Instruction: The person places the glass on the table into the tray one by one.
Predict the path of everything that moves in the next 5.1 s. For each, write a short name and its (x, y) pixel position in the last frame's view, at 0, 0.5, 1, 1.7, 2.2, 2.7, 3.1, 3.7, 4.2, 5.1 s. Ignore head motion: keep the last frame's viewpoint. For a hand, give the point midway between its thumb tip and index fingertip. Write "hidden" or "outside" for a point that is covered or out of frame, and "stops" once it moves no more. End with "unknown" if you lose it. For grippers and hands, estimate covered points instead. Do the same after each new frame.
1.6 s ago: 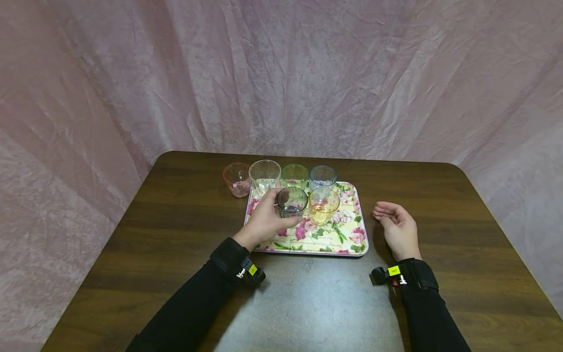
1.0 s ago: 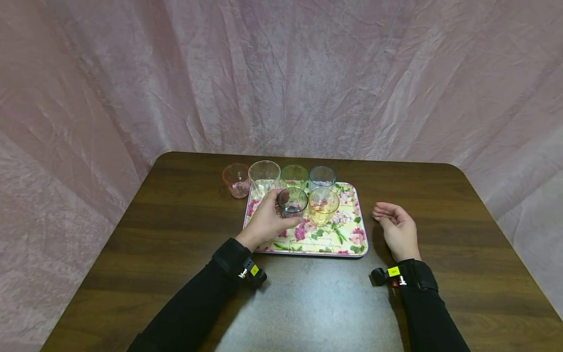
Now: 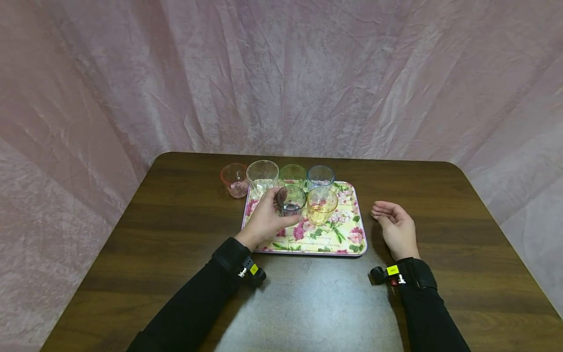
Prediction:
left hand: (291, 204) (287, 201) (281, 204) (260, 205) (239, 199) (227, 192) (227, 186) (232, 180) stops

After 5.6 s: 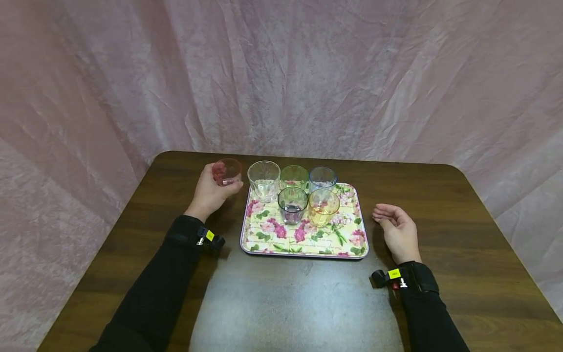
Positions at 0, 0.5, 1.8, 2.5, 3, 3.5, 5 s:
pink glass: (227, 174) (219, 167) (236, 172) (248, 190) (252, 198) (255, 202) (261, 207)
left hand: (230, 174) (222, 167) (241, 172) (252, 190) (255, 198) (257, 202) (264, 206)

